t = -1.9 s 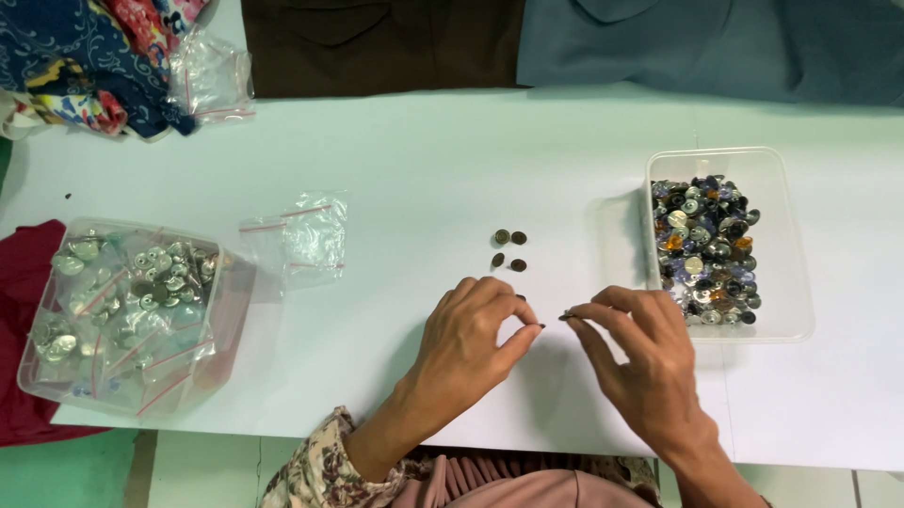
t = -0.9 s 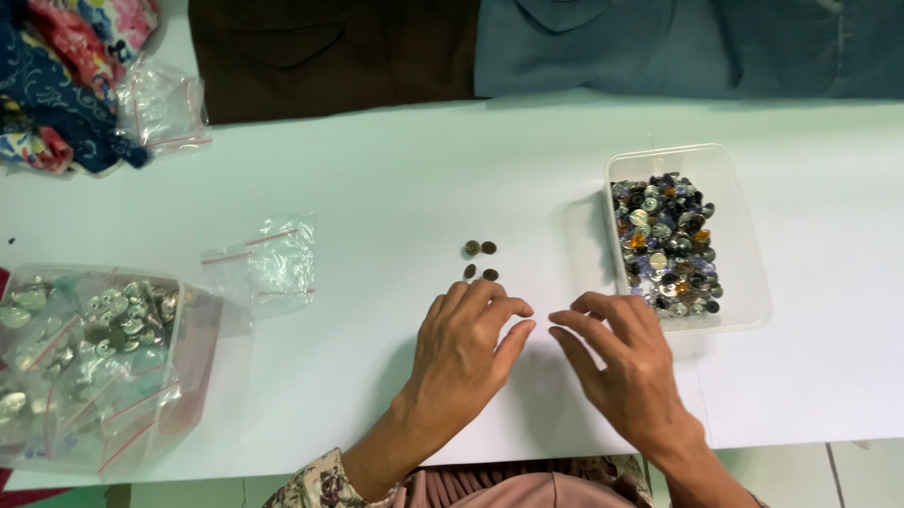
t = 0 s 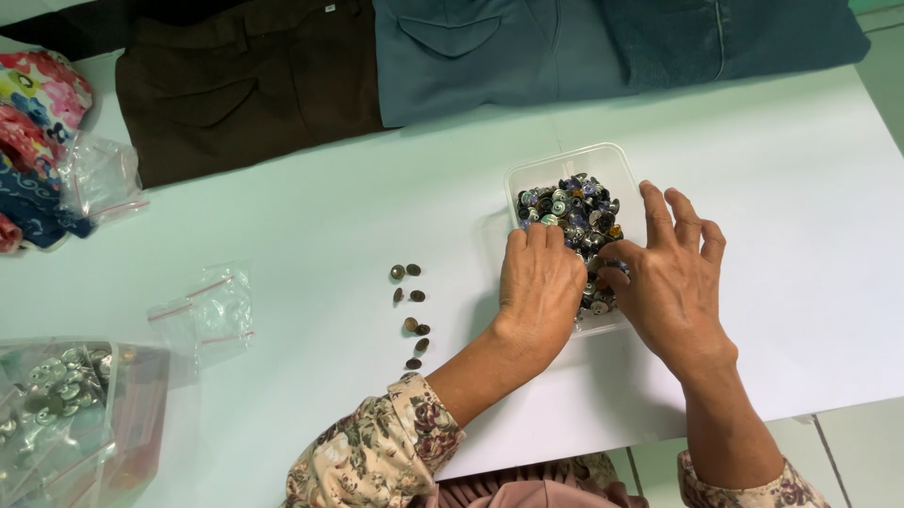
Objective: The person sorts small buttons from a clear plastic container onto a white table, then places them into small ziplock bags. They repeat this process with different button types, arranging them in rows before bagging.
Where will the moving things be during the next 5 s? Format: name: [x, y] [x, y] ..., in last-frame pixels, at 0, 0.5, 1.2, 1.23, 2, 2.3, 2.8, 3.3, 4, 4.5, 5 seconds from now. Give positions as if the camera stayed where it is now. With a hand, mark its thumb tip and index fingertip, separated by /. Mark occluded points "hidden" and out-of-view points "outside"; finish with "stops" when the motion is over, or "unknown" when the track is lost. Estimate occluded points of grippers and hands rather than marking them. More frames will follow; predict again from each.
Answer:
small clear ziplock bag: [223, 301] [223, 301] [223, 301] [223, 301] [223, 301] [224, 307] [198, 304] [272, 303] [355, 279] [339, 285] [345, 283]
left hand: [552, 289]/[557, 278] [558, 284]/[564, 277] [407, 239]/[402, 240] [409, 239]/[403, 240] [229, 305]/[232, 301] [227, 331]/[229, 325] [166, 331]/[215, 333] [290, 286]/[330, 285] [386, 276]/[370, 275] [379, 277]/[358, 284] [353, 272]/[354, 289]
right hand: [609, 271]/[610, 264] [605, 270]/[605, 264] [440, 234]/[441, 229] [439, 234]/[441, 229] [286, 291]/[283, 280] [270, 312]/[274, 308] [256, 277]/[259, 274] [345, 305]/[339, 311] [401, 289]/[395, 267] [385, 305]/[388, 276] [394, 303]/[391, 277]

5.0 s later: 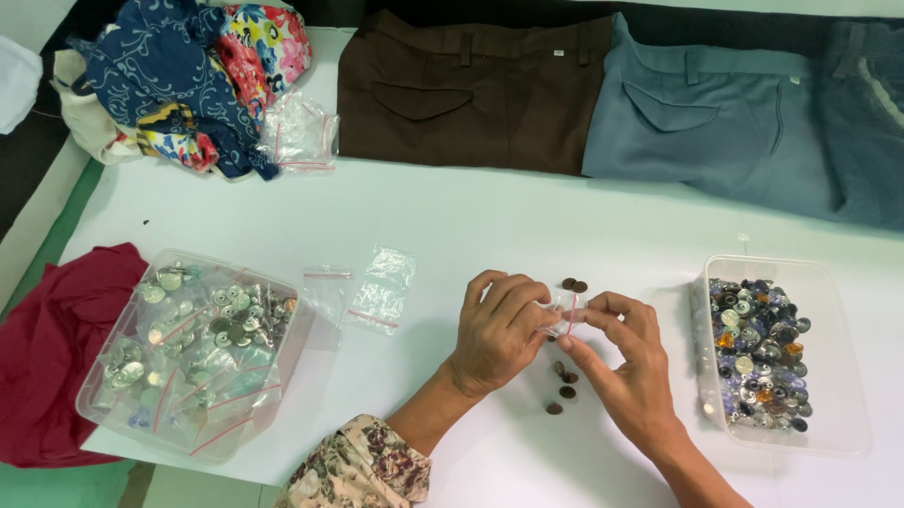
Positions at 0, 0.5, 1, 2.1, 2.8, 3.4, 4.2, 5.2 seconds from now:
small clear ziplock bag: [561, 315] [561, 329] [557, 332] [557, 343] [530, 298] [539, 302] stops
round bronze button: [575, 316] [575, 316] [575, 316] [575, 316] [575, 316] [575, 316] [575, 316] [572, 298]
left hand: [546, 303]/[547, 320] [571, 316]/[550, 326] [585, 335]/[579, 301] [585, 334]/[580, 308] [554, 315]/[546, 264] [558, 321]/[550, 274] stops
right hand: [564, 343]/[565, 317] [561, 345]/[570, 343] [577, 333]/[575, 332] [615, 334]/[572, 336] [578, 287]/[578, 273] [582, 291]/[579, 283] [579, 299]/[580, 285] [572, 308]/[572, 291]

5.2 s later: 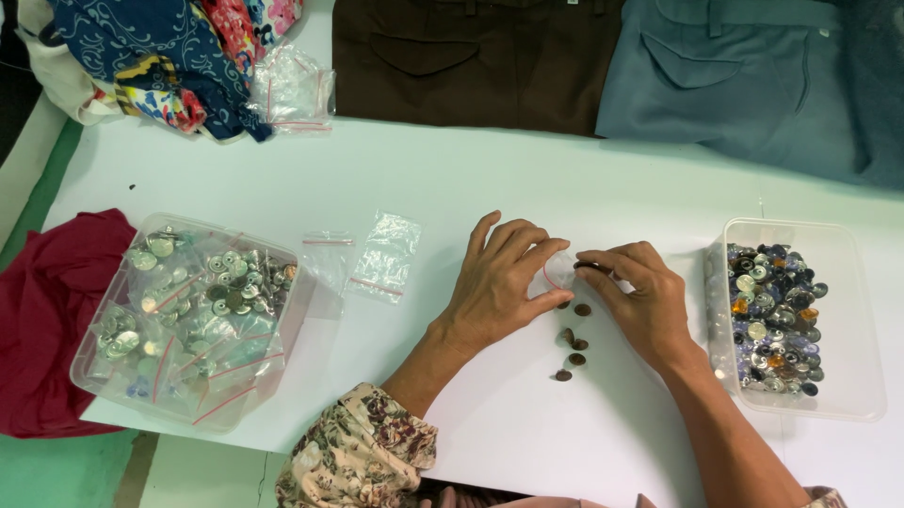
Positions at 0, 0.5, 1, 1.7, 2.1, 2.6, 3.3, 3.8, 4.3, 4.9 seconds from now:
small clear ziplock bag: [555, 272] [556, 277] [550, 271] [554, 278] [558, 283] [557, 282] [554, 280] [555, 284] [565, 297] [547, 277]
round bronze button: [582, 309] [582, 309] [580, 307] [581, 290] [581, 279] hidden hidden hidden hidden hidden
round bronze button: [579, 344] [579, 344] [579, 344] [579, 344] [579, 344] [579, 344] [577, 329] [575, 318] hidden hidden
left hand: [570, 292]/[563, 246] [569, 297]/[565, 249] [566, 288]/[559, 242] [568, 295]/[563, 249] [572, 302]/[571, 256] [572, 300]/[567, 251] [568, 298]/[566, 251] [571, 300]/[568, 255] [579, 314]/[581, 268] [564, 295]/[562, 248]
right hand: [583, 276]/[583, 259] [578, 273]/[578, 255] [578, 321]/[563, 288] [580, 306]/[574, 296] [589, 287]/[584, 275] [595, 300]/[584, 289] [575, 347]/[563, 335] [586, 321]/[579, 315] [597, 298]/[591, 284] [543, 380]/[537, 377]

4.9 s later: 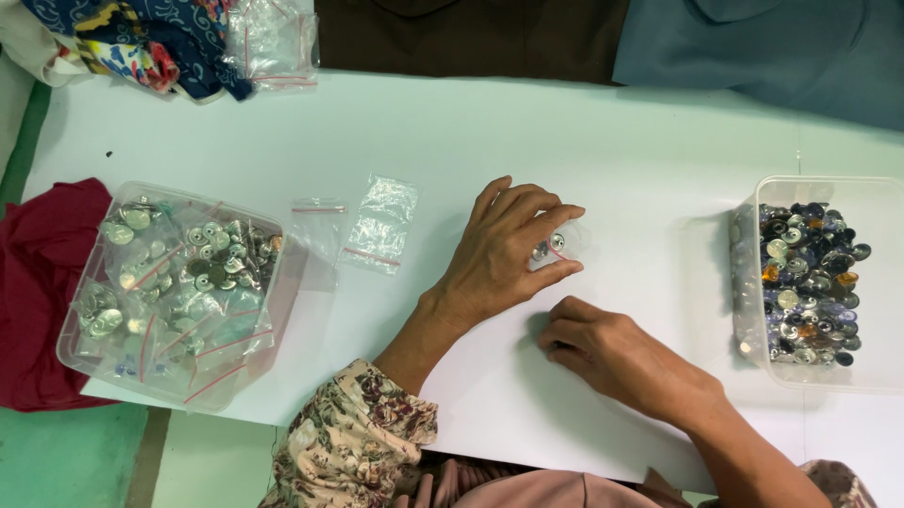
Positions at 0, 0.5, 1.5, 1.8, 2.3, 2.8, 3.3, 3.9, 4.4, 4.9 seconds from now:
small clear ziplock bag: [558, 246] [569, 259] [580, 241] [603, 251] [602, 240] [607, 237] [600, 242] [601, 250] [602, 258] [599, 251]
left hand: [577, 265]/[576, 214] [583, 272]/[592, 229] [578, 229]/[599, 189] [596, 243]/[634, 219] [580, 230]/[589, 187] [580, 247]/[585, 211] [585, 260]/[586, 230] [592, 270]/[574, 257] [593, 289]/[573, 271] [589, 248]/[583, 248]
right hand: [552, 355]/[546, 351] [600, 302]/[589, 292] [588, 264]/[587, 215] [604, 261]/[609, 229] [610, 243]/[612, 238] [619, 241]/[617, 232] [617, 247]/[612, 247] [595, 260]/[601, 266] [601, 263]/[607, 253] [593, 266]/[600, 254]

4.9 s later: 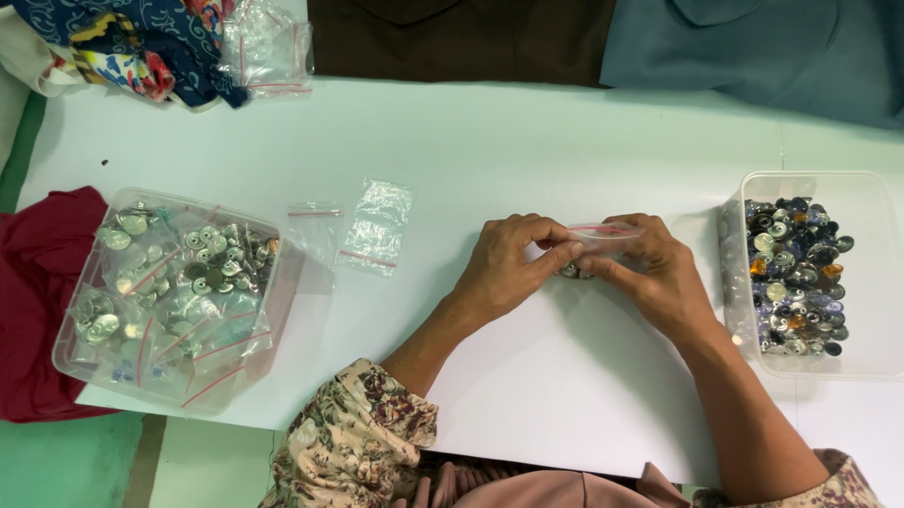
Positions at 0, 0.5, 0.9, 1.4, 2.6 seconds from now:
small clear ziplock bag: [589, 250] [584, 248] [584, 249] [584, 246] [573, 259]
left hand: [579, 247]/[573, 248] [573, 241]/[567, 242] [571, 243]/[567, 244] [570, 241]/[567, 247] [589, 272]/[581, 263]

